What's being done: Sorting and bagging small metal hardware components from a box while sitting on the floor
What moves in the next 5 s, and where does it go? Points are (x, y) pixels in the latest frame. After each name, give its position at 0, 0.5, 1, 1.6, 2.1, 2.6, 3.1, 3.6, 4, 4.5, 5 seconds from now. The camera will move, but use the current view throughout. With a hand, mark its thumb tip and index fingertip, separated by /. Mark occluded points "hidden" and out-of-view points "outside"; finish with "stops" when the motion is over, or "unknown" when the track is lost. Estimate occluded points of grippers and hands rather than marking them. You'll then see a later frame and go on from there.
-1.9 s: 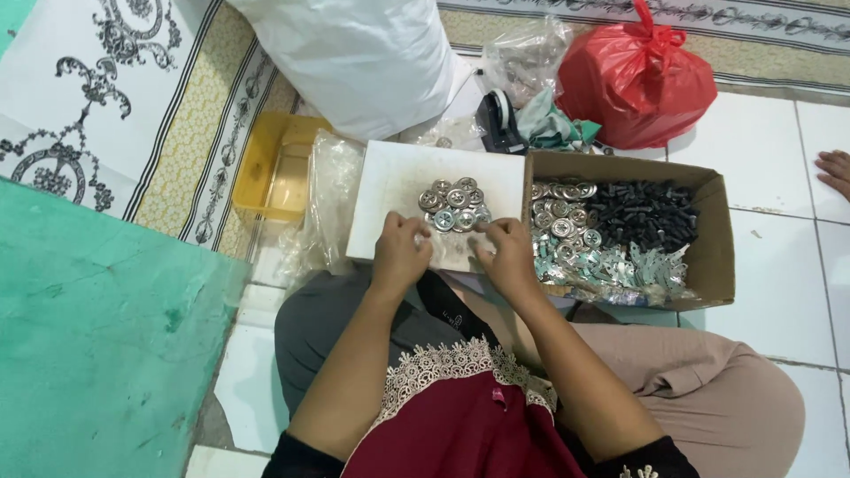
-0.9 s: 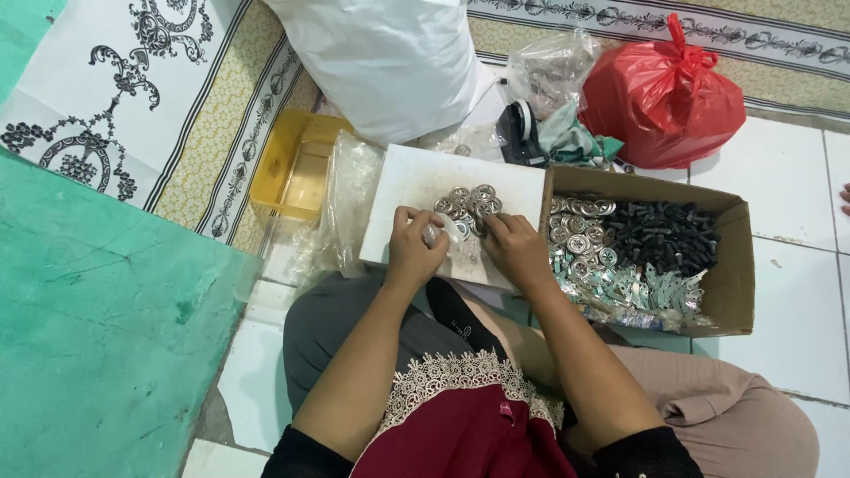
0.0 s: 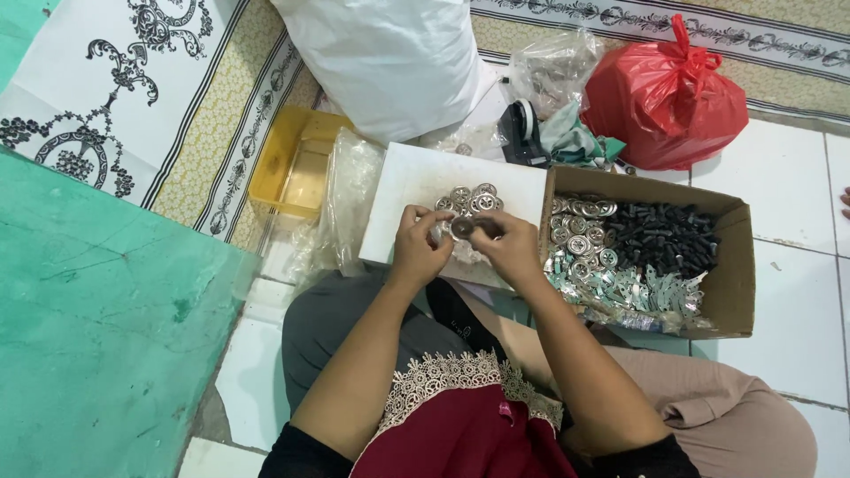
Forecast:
small clear plastic bag: (449, 239) (443, 239) (439, 223) (456, 235) (445, 233) (451, 229) (451, 230) (451, 230) (451, 230) (446, 231) (453, 228)
left hand: (447, 240)/(450, 219) (450, 241)/(458, 219) (432, 233)/(436, 205) (451, 243)/(453, 213) (451, 241)/(451, 210) stops
right hand: (473, 230)/(471, 215) (450, 233)/(455, 222) (492, 249)/(491, 219) (482, 242)/(492, 225) (447, 224)/(462, 220) (484, 203)/(490, 191) (468, 218)/(471, 198) (483, 220)/(485, 194) (474, 224)/(482, 207) (456, 234)/(455, 209) (479, 214)/(475, 196)

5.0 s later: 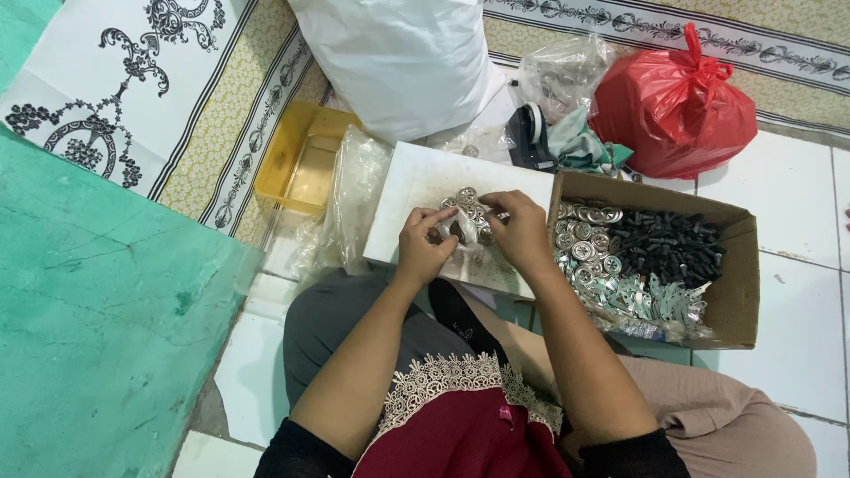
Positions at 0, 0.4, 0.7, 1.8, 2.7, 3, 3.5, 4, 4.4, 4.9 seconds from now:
small clear plastic bag: (460, 230) (459, 230) (461, 230) (452, 232) (424, 211) (438, 219) (442, 221) (442, 227) (449, 229) (449, 223)
left hand: (453, 239)/(454, 210) (454, 240)/(455, 209) (455, 240)/(456, 209) (455, 239)/(455, 210) (415, 222)/(414, 188) (436, 225)/(435, 195) stops
right hand: (486, 217)/(483, 199) (482, 242)/(487, 216) (487, 240)/(490, 220) (460, 234)/(462, 218) (453, 216)/(444, 202) (456, 218)/(452, 204) (465, 204)/(465, 195) (448, 212)/(458, 214) (453, 217)/(463, 218) (472, 209)/(476, 196)

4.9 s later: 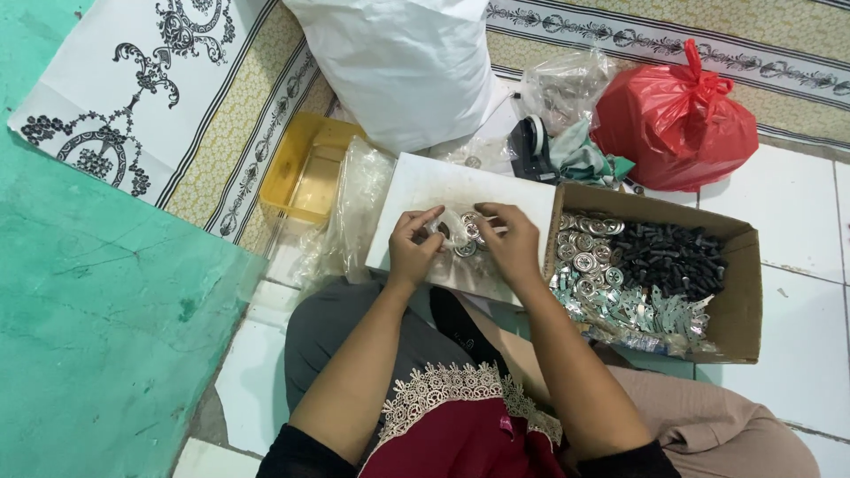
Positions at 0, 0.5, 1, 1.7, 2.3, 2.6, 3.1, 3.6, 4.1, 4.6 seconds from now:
bunch of round silver metal discs: (469, 235) (469, 235) (469, 235) (469, 235) (469, 235) (469, 235) (490, 234) (484, 220) (458, 222) (470, 230)
right hand: (473, 220)/(477, 208) (465, 251)/(468, 226) (469, 246)/(479, 209) (471, 234)/(472, 222) (451, 228)/(456, 215) (478, 229)/(482, 217) (478, 254)/(488, 229) (489, 220)/(502, 203) (463, 209)/(469, 197) (473, 245)/(470, 217)

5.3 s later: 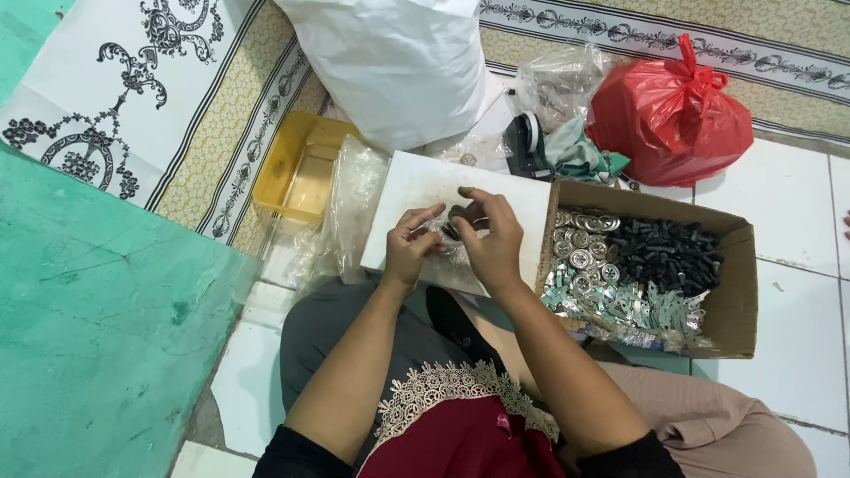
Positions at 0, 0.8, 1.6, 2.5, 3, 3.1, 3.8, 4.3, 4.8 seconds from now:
small clear plastic bag: (446, 242) (463, 253) (513, 263) (512, 269) (501, 246) (498, 245) (493, 250) (491, 252) (490, 261)
bunch of round silver metal discs: (452, 234) (453, 259) (512, 272) (507, 284) (493, 276) (494, 280) (488, 274) stops
left hand: (445, 234)/(441, 203) (462, 230)/(455, 210) (489, 242)/(492, 225) (493, 236)/(478, 250) (486, 184)/(491, 196) (498, 197)/(491, 186) (486, 204)/(486, 196) (475, 191)/(486, 199) (484, 226)/(485, 213)
right hand: (453, 217)/(464, 187) (462, 243)/(470, 212) (553, 252)/(541, 259) (541, 256)/(547, 250) (535, 205)/(553, 174) (533, 194)/(550, 169) (517, 200)/(522, 189) (520, 211)/(516, 206) (501, 230)/(510, 219)

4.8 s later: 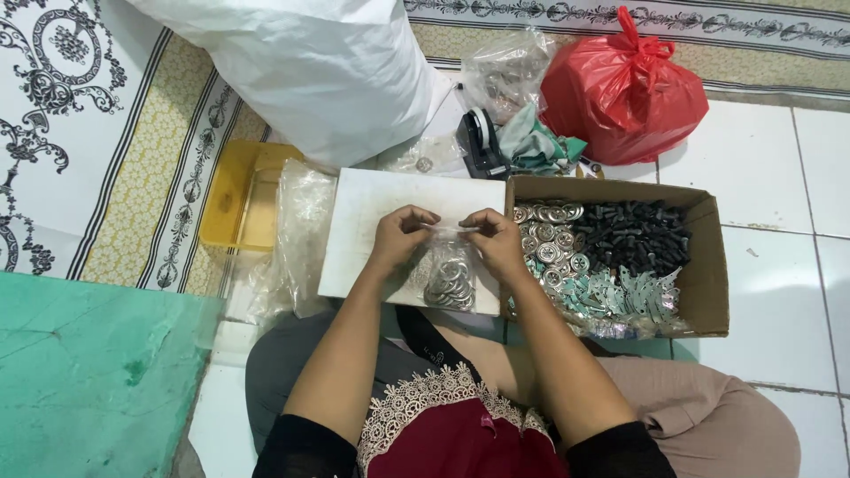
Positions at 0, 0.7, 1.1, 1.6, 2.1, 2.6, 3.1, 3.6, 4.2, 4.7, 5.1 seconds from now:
black tape dispenser: (482, 145) (482, 145) (482, 145) (476, 142) (466, 137) (467, 130) stops
left hand: (438, 235)/(437, 221) (446, 256)/(442, 224) (447, 262)/(446, 239) (445, 262)/(445, 238) (441, 262)/(442, 239) (442, 261)/(442, 238) (443, 261)/(443, 238) (443, 261)/(442, 237) (443, 258)/(444, 235) stops
right hand: (457, 236)/(464, 223) (456, 256)/(468, 234) (501, 178)/(508, 170) (508, 172)/(506, 170) (480, 171)/(483, 156) (481, 144)/(493, 141) (492, 158)/(520, 149) (489, 172)/(506, 168) (456, 225)/(457, 224) (446, 254)/(445, 251) (454, 256)/(458, 249)

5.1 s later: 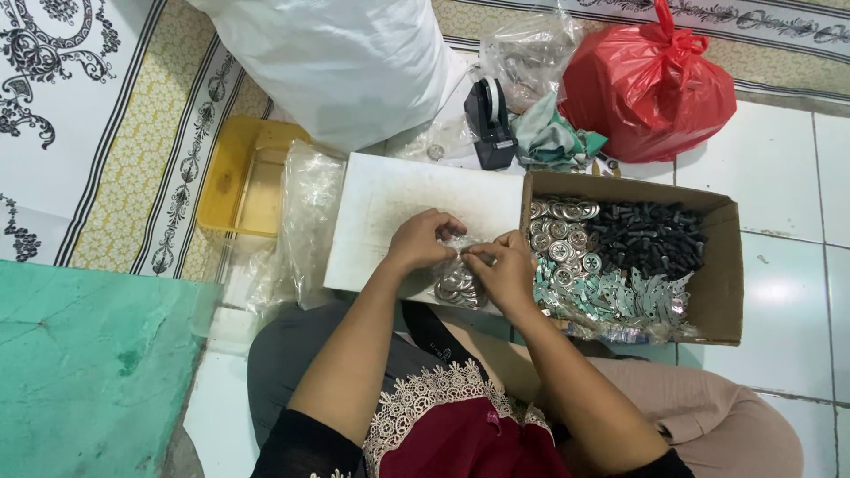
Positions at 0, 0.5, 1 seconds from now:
bunch of round silver metal discs: (458, 285) (459, 286) (469, 270)
left hand: (455, 257)/(460, 233) (452, 258)/(460, 237) (464, 238)/(471, 230)
right hand: (467, 260)/(471, 252) (470, 253)/(500, 225) (459, 294)/(477, 253)

